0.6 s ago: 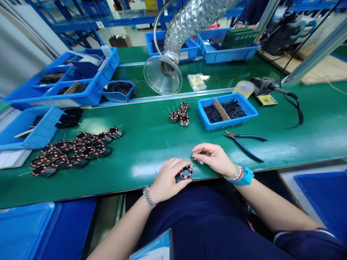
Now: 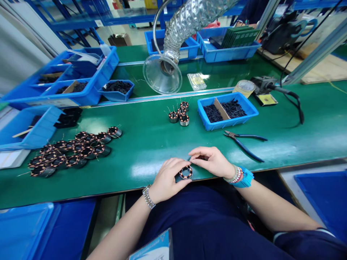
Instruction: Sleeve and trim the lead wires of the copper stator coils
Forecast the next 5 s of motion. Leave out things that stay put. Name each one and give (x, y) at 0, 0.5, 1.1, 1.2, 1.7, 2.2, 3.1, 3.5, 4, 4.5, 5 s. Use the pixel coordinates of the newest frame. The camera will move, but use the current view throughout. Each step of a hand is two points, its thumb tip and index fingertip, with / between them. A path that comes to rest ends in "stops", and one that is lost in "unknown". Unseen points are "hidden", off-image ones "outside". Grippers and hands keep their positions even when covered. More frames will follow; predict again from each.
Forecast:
copper-wound stator coil: (185, 173) (185, 172) (186, 172) (186, 172) (186, 172) (185, 172) (181, 184) (180, 180) (184, 178) (182, 172) (181, 168)
left hand: (190, 180)/(192, 165) (191, 180)/(192, 165) (191, 180)/(192, 164) (190, 180)/(192, 164) (190, 180)/(192, 164) (189, 181)/(186, 166) (184, 189)/(186, 176) (179, 185)/(191, 184) (189, 188)/(185, 172) (187, 177)/(183, 167) (186, 179)/(183, 158)
right hand: (193, 162)/(189, 156) (194, 161)/(190, 162) (194, 162)/(190, 163) (194, 161)/(190, 163) (193, 164)/(191, 166) (190, 164)/(190, 167) (197, 173)/(192, 174) (194, 174)/(198, 181) (197, 178)/(191, 178) (192, 171)/(185, 170) (195, 173)/(188, 165)

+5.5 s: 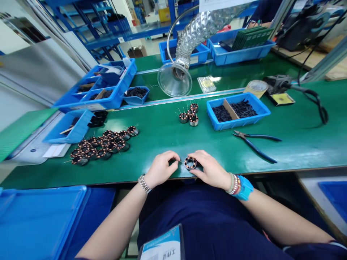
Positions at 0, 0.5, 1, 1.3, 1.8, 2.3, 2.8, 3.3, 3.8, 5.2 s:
left hand: (178, 162)/(181, 164) (179, 161)/(180, 163) (185, 170)/(186, 164) (184, 167)/(185, 170) (177, 160)/(177, 165) (180, 161)/(180, 165) (184, 167)/(183, 166) (185, 167)/(184, 172) (180, 162)/(181, 167) (196, 160)/(193, 146)
right hand: (191, 171)/(186, 157) (191, 172)/(188, 159) (191, 171)/(190, 161) (191, 171)/(190, 161) (192, 169)/(192, 160) (191, 169)/(192, 159) (191, 171)/(192, 157) (191, 169)/(192, 160) (192, 168)/(195, 161) (248, 149)/(257, 133)

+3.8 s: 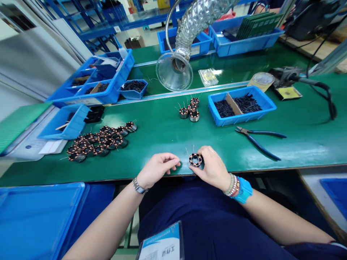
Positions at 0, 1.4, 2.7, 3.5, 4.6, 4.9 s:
blue-handled cutting pliers: (255, 137) (253, 138) (211, 156) (213, 153) (220, 152) (222, 156)
left hand: (180, 160)/(181, 165) (197, 157)/(193, 143) (195, 151)/(194, 152) (185, 158)/(186, 157) (194, 159)/(188, 147) (202, 154)/(201, 147)
right hand: (192, 166)/(196, 158) (251, 146)/(260, 129) (212, 162)/(206, 148) (215, 160)/(209, 146) (220, 160)/(215, 144) (223, 164)/(218, 149)

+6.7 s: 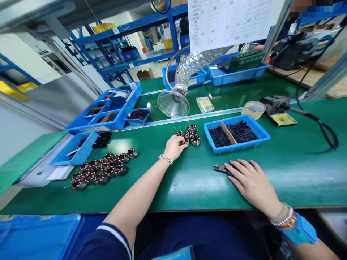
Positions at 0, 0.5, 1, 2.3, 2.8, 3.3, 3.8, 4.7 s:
copper-wound stator coil: (132, 153) (129, 153) (154, 167) (187, 198) stops
blue-handled cutting pliers: (229, 171) (242, 168) stops
left hand: (187, 145)/(186, 142) (136, 158)/(131, 154) (153, 171)/(156, 170) (193, 208)/(193, 190) stops

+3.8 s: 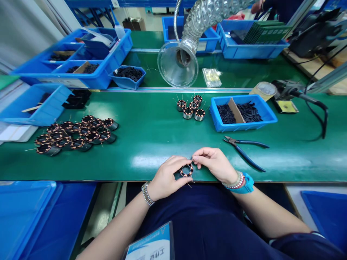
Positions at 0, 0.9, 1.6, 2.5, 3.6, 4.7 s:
copper-wound stator coil: (186, 170) (186, 170) (185, 170) (185, 180) (185, 167) (186, 165)
left hand: (191, 179)/(193, 163) (191, 178)/(193, 163) (190, 178)/(189, 161) (190, 195)/(191, 173) (189, 174)/(189, 161) (191, 176)/(190, 159)
right hand: (193, 158)/(193, 159) (195, 160)/(190, 161) (191, 160)/(191, 165) (203, 182)/(193, 182) (194, 163)/(193, 167) (203, 170)/(192, 164)

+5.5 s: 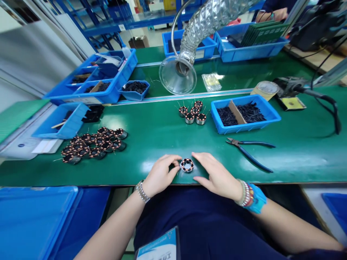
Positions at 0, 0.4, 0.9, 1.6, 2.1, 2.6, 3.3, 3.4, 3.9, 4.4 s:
copper-wound stator coil: (187, 165) (195, 165) (196, 166) (197, 166) (197, 166) (198, 166) stops
blue-handled cutting pliers: (246, 149) (246, 149) (246, 149) (246, 149) (246, 149) (246, 149) (241, 150) (231, 157) (215, 165) (215, 166)
left hand: (179, 167)/(183, 161) (168, 153)/(170, 156) (184, 160)/(182, 163) (184, 163)/(183, 167) (184, 171)/(183, 166) (176, 166)/(176, 166) (192, 164)/(192, 165) (194, 165)/(194, 166) stops
right hand: (196, 178)/(192, 154) (192, 173)/(190, 161) (193, 173)/(193, 163) (193, 173)/(193, 163) (193, 173)/(194, 163) (190, 173)/(198, 165) (240, 158)/(242, 147) (231, 166)/(232, 152) (219, 172)/(217, 157) (219, 173)/(218, 159)

